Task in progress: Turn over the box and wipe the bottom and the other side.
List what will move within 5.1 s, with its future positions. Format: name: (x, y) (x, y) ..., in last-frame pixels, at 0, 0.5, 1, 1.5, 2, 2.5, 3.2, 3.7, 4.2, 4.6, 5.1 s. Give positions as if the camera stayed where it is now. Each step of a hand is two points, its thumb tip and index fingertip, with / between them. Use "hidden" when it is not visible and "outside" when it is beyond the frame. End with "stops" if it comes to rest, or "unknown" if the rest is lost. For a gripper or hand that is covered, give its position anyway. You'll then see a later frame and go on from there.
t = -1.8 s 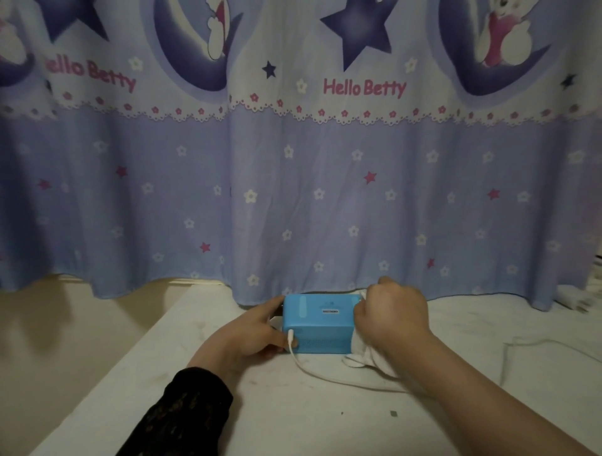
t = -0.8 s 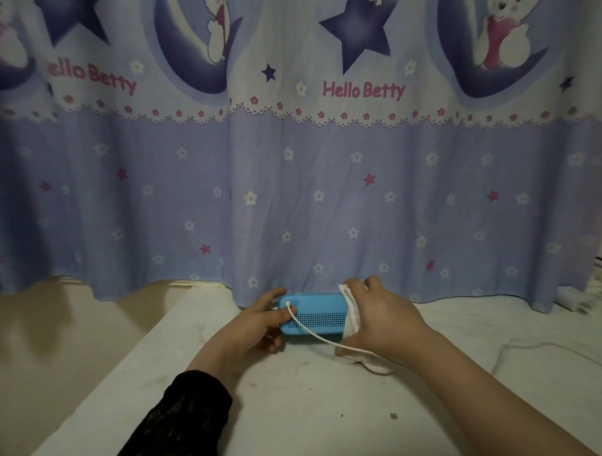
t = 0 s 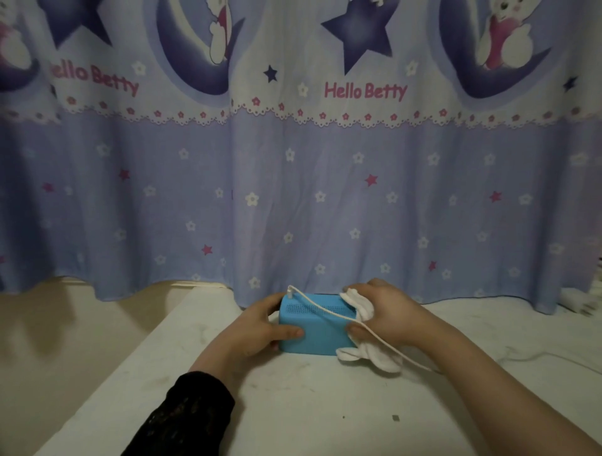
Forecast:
white cloth: (369, 338) (300, 288) (353, 322) (369, 331) (360, 321) (356, 307) (383, 333) (374, 338) (335, 323) (323, 327) (290, 332)
left hand: (304, 335)/(304, 301) (300, 333)/(303, 319) (298, 334)/(296, 322) (304, 331)/(307, 309) (301, 335)/(306, 311) (297, 334)/(308, 305) (301, 330)/(306, 305) (301, 331)/(305, 305) (303, 331)/(305, 305) (288, 325)/(300, 309) (290, 332)/(303, 313)
right hand: (346, 328)/(346, 308) (301, 299)/(298, 288) (294, 349)/(298, 330) (304, 345)/(313, 334) (302, 324)/(299, 290) (273, 328)/(293, 294) (290, 322)/(322, 290) (291, 339)/(324, 327) (297, 329)/(326, 287) (300, 342)/(288, 327) (297, 333)/(279, 296)

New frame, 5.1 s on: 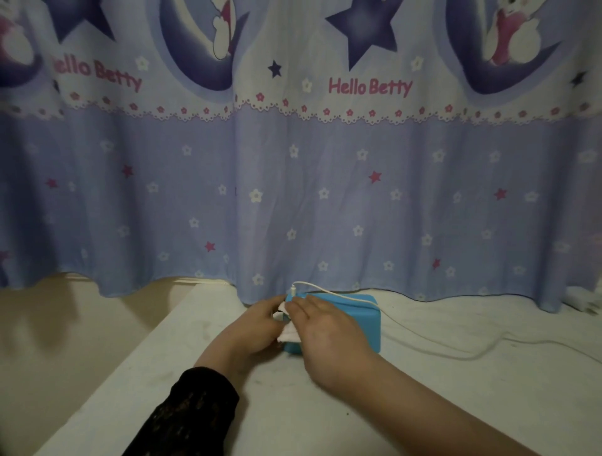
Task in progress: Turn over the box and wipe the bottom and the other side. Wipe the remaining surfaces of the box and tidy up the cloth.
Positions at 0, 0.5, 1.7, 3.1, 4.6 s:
white cloth: (293, 329) (325, 320) (358, 333) (359, 342) (290, 303)
left hand: (294, 328)/(307, 309) (307, 329)/(310, 303) (305, 313)/(306, 308) (305, 345)/(305, 300) (293, 338)/(300, 313)
right hand: (301, 330)/(283, 293) (339, 316)/(342, 289) (342, 317)/(342, 271) (349, 296)/(347, 290) (280, 322)/(273, 299)

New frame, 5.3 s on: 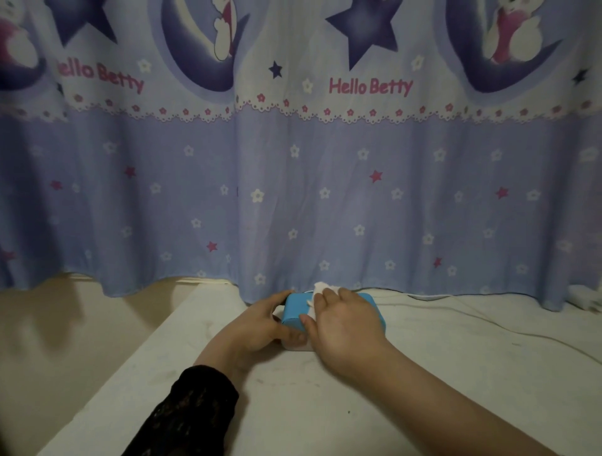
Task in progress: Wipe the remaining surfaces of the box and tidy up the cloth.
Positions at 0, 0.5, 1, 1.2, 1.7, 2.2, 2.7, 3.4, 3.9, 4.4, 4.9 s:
blue and pink speaker box with white cord: (332, 321) (331, 321) (328, 320) (328, 320) (328, 320) (328, 317) (327, 303) (325, 298) (317, 289) (327, 285) (329, 294)
white cloth: (322, 296) (324, 298) (331, 311) (342, 324) (359, 348) (384, 336) (383, 330) (373, 326) (376, 329) (379, 327) (387, 339)
left hand: (303, 340)/(306, 298) (305, 344)/(306, 300) (307, 343)/(306, 298) (304, 344)/(307, 301) (304, 342)/(308, 301) (304, 340)/(307, 292) (301, 328)/(292, 270) (276, 275)/(299, 292) (292, 293)/(292, 280) (298, 321)/(294, 266) (297, 324)/(303, 278)
right hand: (303, 311)/(316, 295) (311, 308)/(320, 296) (323, 296)/(330, 291) (338, 302)/(338, 298) (359, 308)/(357, 307) (353, 303)/(360, 310) (354, 307)/(355, 296) (357, 310)/(349, 273) (364, 310)/(354, 266) (355, 306)/(357, 271) (353, 322)/(357, 273)

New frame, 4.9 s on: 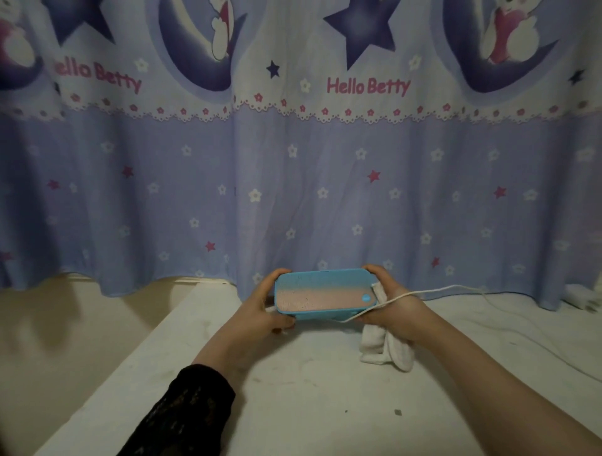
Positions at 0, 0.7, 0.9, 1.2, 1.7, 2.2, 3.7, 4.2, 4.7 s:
blue and pink speaker box with white cord: (326, 293) (320, 293) (319, 297) (323, 308) (328, 317) (325, 322) (331, 322) stops
white cloth: (385, 338) (394, 341) (401, 338) (401, 321) (404, 343) (400, 343) (335, 376) (343, 366) (353, 396)
left hand: (295, 324)/(300, 278) (292, 300)/(289, 281) (292, 304)/(289, 284) (297, 312)/(292, 291) (301, 320)/(293, 297) (297, 332)/(293, 302) (323, 347)/(319, 322) (306, 327)/(315, 310) (329, 375)/(332, 364)
right hand: (351, 321)/(355, 273) (356, 305)/(354, 306) (370, 308)/(363, 311) (384, 301)/(381, 308) (369, 301)/(373, 317) (364, 299)/(371, 315) (346, 359)/(344, 357) (370, 335)/(363, 332) (354, 384)/(348, 376)

